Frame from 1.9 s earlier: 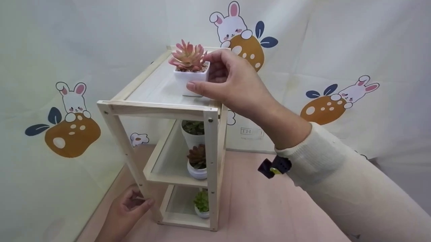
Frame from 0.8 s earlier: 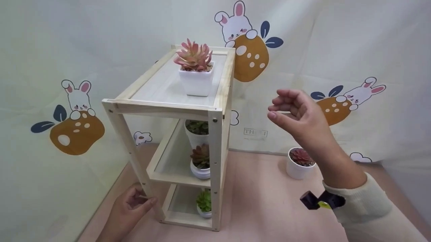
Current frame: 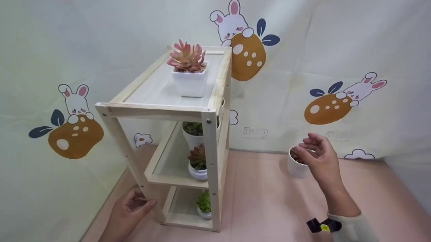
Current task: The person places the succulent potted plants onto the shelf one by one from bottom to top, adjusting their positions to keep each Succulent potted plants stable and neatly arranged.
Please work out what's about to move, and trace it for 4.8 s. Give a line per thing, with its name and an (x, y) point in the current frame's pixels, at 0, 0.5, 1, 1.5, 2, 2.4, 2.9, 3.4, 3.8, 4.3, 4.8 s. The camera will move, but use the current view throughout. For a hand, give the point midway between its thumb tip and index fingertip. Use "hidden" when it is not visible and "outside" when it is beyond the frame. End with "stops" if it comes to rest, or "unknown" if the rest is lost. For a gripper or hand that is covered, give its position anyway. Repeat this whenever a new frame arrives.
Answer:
round white pot with dark red succulent: (298, 161) (298, 161) (302, 161) (302, 160) (302, 160) (302, 160) (303, 160) (302, 158) (301, 154) (300, 151) (301, 147)
right hand: (299, 142) (309, 146) (307, 154) (301, 161) (299, 163) (300, 163) (301, 161) (300, 159) (300, 155) (298, 153) (300, 148)

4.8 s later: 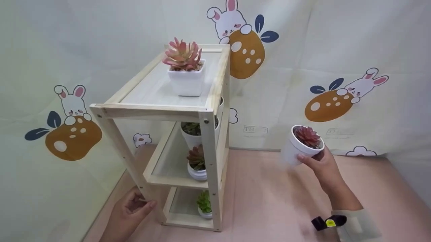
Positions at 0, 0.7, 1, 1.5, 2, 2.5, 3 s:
round white pot with dark red succulent: (302, 145) (301, 122) (295, 108) (281, 82) (263, 56) (233, 43) hidden
right hand: (301, 146) (300, 123) (294, 108) (279, 82) (259, 57) (230, 44) unknown

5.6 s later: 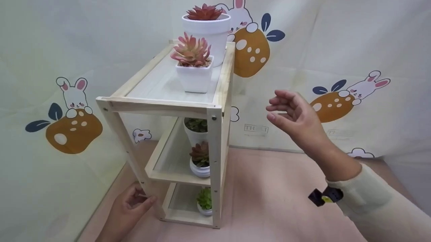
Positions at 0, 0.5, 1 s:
right hand: (268, 106) (289, 156) unknown

